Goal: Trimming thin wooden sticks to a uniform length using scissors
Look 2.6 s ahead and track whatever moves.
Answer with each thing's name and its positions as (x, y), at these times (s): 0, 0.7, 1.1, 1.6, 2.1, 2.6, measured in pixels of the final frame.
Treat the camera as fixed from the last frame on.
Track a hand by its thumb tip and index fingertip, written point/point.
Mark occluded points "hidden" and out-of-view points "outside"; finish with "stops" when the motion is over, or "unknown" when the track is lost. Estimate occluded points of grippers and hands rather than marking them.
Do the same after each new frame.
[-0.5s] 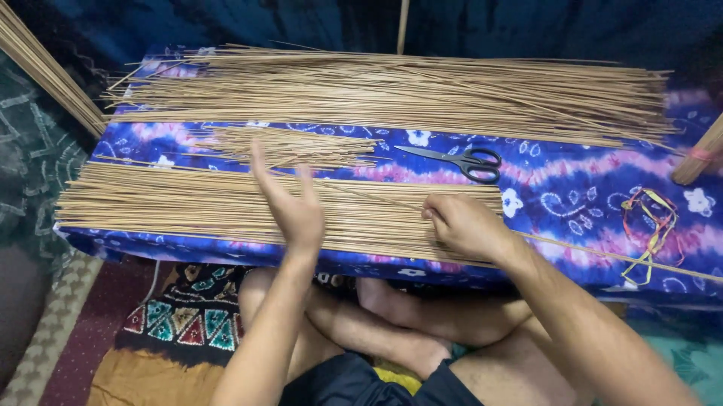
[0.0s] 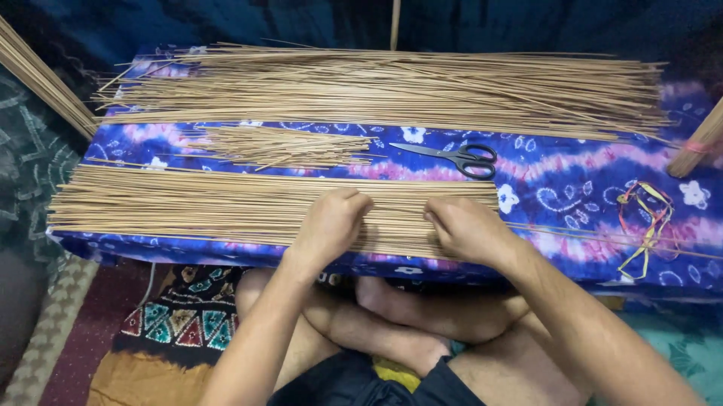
long thin wooden stick: (497, 222) (372, 203) (323, 206) (270, 192) (271, 199) hidden
left hand: (362, 210)/(366, 214) (357, 203)/(357, 202) (393, 214)/(394, 211) (371, 196)/(372, 196) (364, 202)/(363, 201) (364, 206)/(363, 183)
right hand: (438, 218)/(430, 219) (457, 208)/(457, 213) (432, 216)/(434, 220) (514, 204)/(503, 196) (500, 210)/(501, 200) (504, 214)/(508, 198)

